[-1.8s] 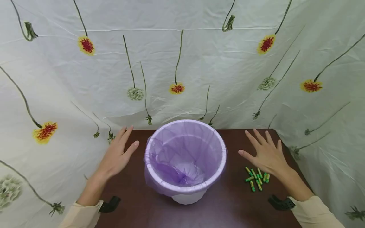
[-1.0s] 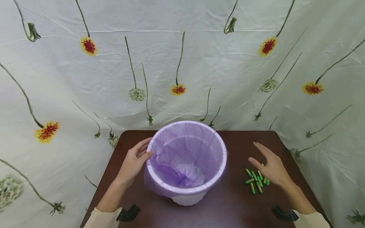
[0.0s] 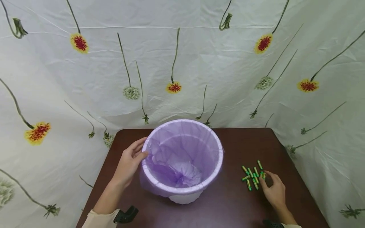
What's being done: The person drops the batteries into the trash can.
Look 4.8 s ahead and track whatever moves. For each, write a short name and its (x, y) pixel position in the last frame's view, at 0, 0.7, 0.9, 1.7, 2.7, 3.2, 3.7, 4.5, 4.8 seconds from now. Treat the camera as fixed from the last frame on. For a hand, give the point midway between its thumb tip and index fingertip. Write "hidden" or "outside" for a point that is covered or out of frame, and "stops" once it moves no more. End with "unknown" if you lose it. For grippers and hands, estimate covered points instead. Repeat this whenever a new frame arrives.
green and yellow battery: (265, 175) (265, 176) (264, 176) (269, 177) (262, 153) (247, 140) (223, 128) (192, 134) (181, 184)
right hand: (254, 174) (258, 178) (258, 178) (264, 178) (258, 154) (243, 140) (219, 128) (188, 120) (190, 119)

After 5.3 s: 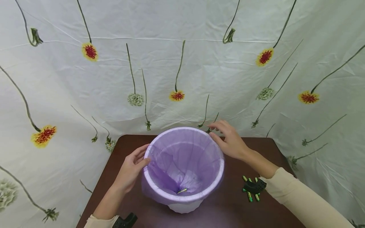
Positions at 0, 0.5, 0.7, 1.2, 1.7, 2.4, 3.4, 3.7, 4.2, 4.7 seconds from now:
green and yellow battery: (263, 186) (263, 186) (263, 186) (263, 186) (263, 186) (263, 186) (263, 185) (264, 186) (265, 181) (258, 172)
right hand: (201, 131) (216, 135) (222, 137) (236, 143) (247, 155) (254, 173) (258, 187) (259, 188) (261, 183) (253, 173)

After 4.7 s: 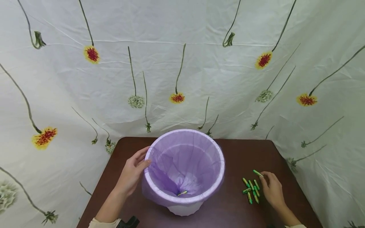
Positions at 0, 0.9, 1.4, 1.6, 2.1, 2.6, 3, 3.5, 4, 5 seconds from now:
green and yellow battery: (258, 174) (239, 151) (222, 139) (213, 136) (185, 151) (175, 181) stops
right hand: (253, 175) (235, 153) (218, 142) (208, 138) (185, 132) (194, 133) (205, 136) (221, 139) (239, 147) (260, 161)

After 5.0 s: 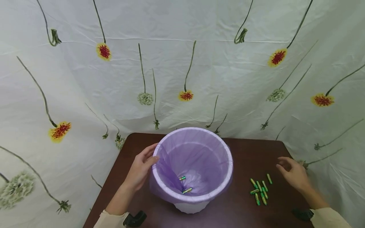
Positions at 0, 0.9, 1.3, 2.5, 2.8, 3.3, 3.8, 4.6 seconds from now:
green and yellow battery: (269, 179) (270, 180) (273, 177) (276, 164) (275, 160) (274, 155) (271, 149) (246, 138)
right hand: (269, 162) (263, 179) (266, 177) (269, 163) (268, 161) (265, 154) (262, 149) (238, 138)

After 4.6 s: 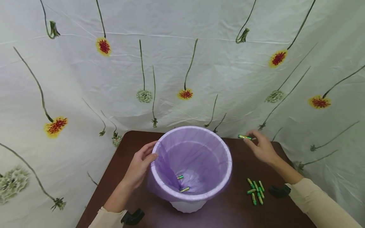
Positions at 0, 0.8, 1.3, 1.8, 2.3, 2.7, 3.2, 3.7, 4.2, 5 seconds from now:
green and yellow battery: (245, 137) (220, 129) (200, 147) (190, 177) stops
right hand: (237, 138) (211, 129) (200, 123) (204, 124) (215, 129) (230, 135) (245, 146) (254, 162) (258, 179) (258, 188)

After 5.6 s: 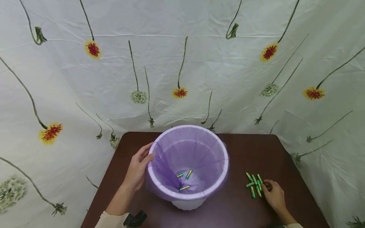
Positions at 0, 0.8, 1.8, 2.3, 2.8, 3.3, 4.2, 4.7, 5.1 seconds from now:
green and yellow battery: (260, 179) (259, 180) (262, 169) (261, 161) (256, 149) (241, 137) (197, 139) (197, 188) (197, 188)
right hand: (255, 183) (257, 182) (261, 171) (259, 162) (254, 149) (239, 138) (197, 127) (204, 132) (217, 136)

